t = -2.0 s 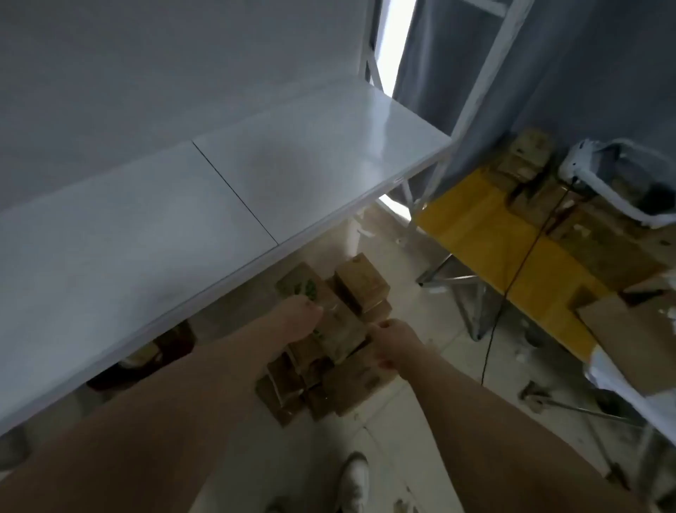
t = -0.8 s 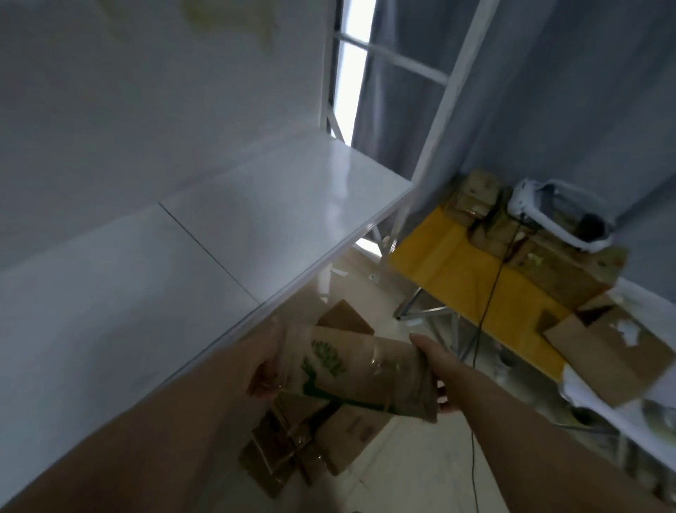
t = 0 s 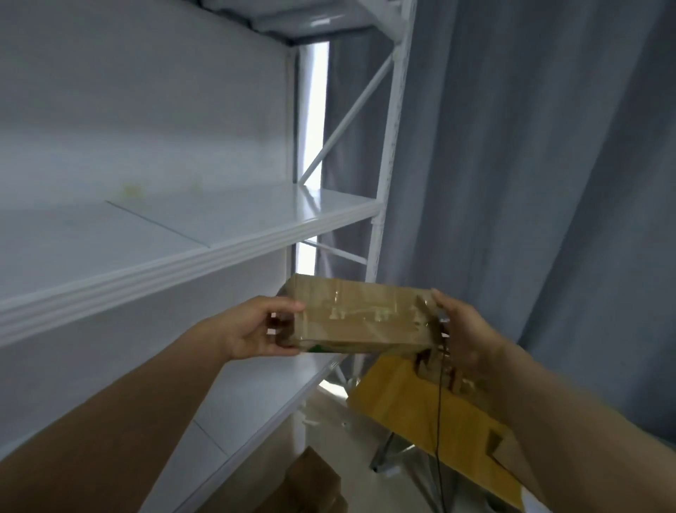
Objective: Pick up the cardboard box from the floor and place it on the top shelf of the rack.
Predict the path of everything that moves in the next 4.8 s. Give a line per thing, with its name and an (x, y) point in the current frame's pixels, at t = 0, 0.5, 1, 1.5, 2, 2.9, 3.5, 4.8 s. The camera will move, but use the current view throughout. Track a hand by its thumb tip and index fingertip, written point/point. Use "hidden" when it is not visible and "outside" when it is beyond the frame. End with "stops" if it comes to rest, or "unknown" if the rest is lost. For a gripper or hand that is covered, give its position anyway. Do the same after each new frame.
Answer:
long cardboard box with green print, marked 2-1-4: (361, 315) (376, 287) (360, 265) (345, 213) outside outside outside outside
left hand: (307, 308)/(307, 309) (337, 319)/(317, 236) (305, 288)/(301, 236) (303, 226)/(260, 186) outside outside outside outside
right hand: (429, 294)/(413, 310) (438, 269)/(429, 280) (418, 252)/(417, 258) (407, 208)/(404, 204) (397, 68)/(420, 44) outside outside outside

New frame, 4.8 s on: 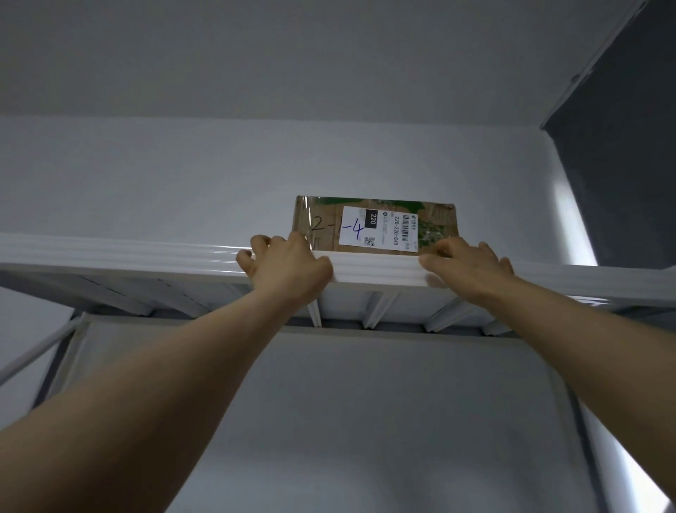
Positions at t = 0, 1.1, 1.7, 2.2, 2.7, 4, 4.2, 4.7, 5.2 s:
long cardboard box with green print, marked 2-1-4: (375, 226) (343, 225) hidden hidden hidden hidden hidden hidden (290, 214)
left hand: (318, 257)/(302, 249) (273, 257)/(264, 231) outside unknown
right hand: (424, 254)/(428, 251) (396, 241)/(417, 233) (378, 479)/outside unknown

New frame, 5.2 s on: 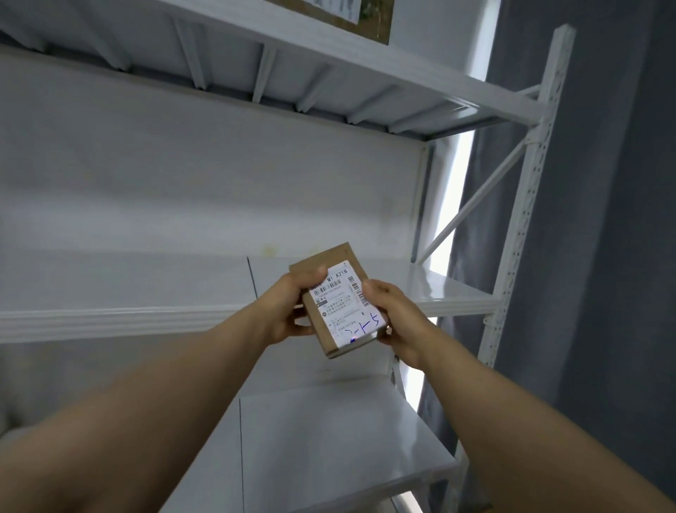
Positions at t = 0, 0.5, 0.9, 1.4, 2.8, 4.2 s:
small cardboard box with white label, marked 2-1-5: (338, 300) (328, 245) (359, 99) (412, 7) (427, 17) (425, 25)
left hand: (329, 273)/(331, 287) (324, 214)/(321, 213) (344, 130)/(340, 128) (374, 36)/(377, 38) (394, 60)/(418, 26) (394, 81)/(402, 68)
right hand: (361, 283)/(357, 285) (347, 255)/(356, 236) (378, 125)/(380, 113) (416, 51)/(427, 48) (430, 30)/(439, 38) (429, 63)/(422, 79)

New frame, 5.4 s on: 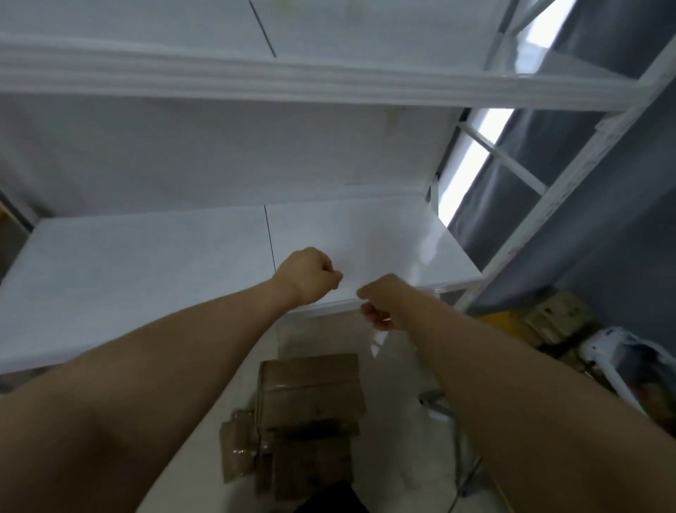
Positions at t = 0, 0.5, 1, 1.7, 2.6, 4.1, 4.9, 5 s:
cardboard box with purple print, marked 2-1-3: (312, 465) (312, 465) (312, 465) (333, 466) (383, 207) outside hidden hidden
left hand: (341, 274)/(333, 288) (314, 378)/(315, 386) (293, 433)/(289, 433) (309, 427)/(298, 458) (318, 98)/(321, 171) (243, 17)/outside unknown
right hand: (363, 297)/(365, 304) (351, 387)/(351, 386) (338, 437)/(338, 437) (362, 419)/(365, 439) (488, 131)/(469, 174) outside unknown

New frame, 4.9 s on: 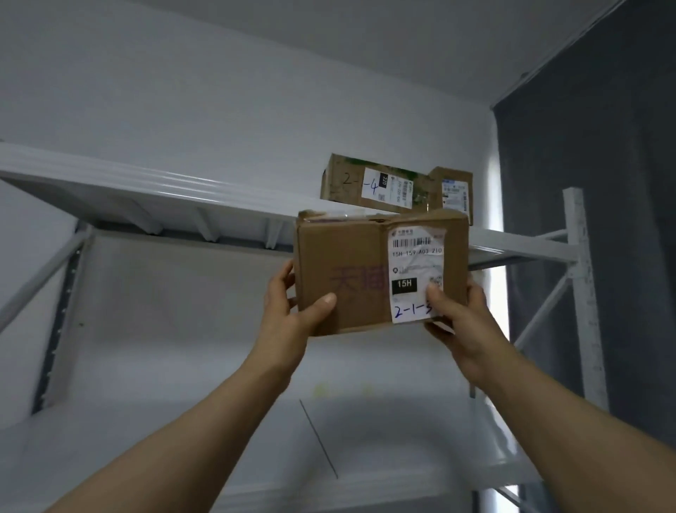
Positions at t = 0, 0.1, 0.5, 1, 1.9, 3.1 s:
cardboard box with purple print, marked 2-1-3: (381, 273) (368, 240) (299, 150) (243, 122) (264, 159) (269, 166)
left hand: (334, 291)/(294, 257) (320, 275)/(279, 239) (242, 176)/(199, 145) (218, 143)/(164, 106) (247, 172)/(213, 158) (281, 204)/(273, 186)
right hand: (424, 288)/(442, 273) (411, 256)/(424, 244) (353, 191)/(373, 178) (311, 169)/(319, 146) (330, 201)/(316, 180) (318, 212)/(309, 196)

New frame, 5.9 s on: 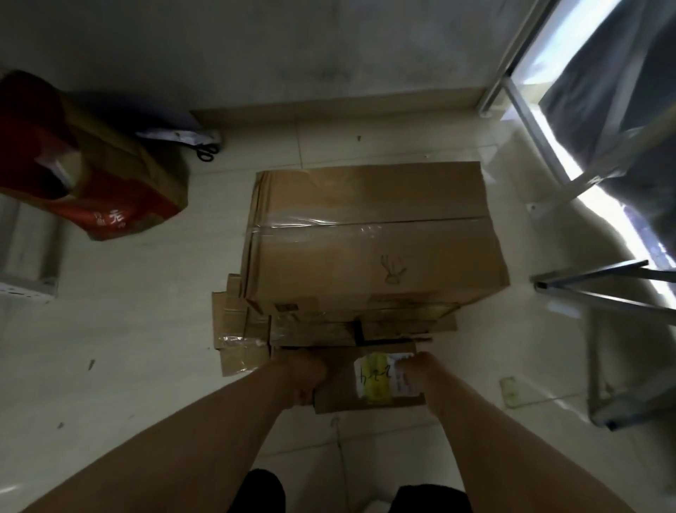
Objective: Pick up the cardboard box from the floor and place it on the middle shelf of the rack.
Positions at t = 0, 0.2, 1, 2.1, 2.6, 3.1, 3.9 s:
right hand: (398, 367)/(402, 368) (401, 371)/(407, 384) unknown

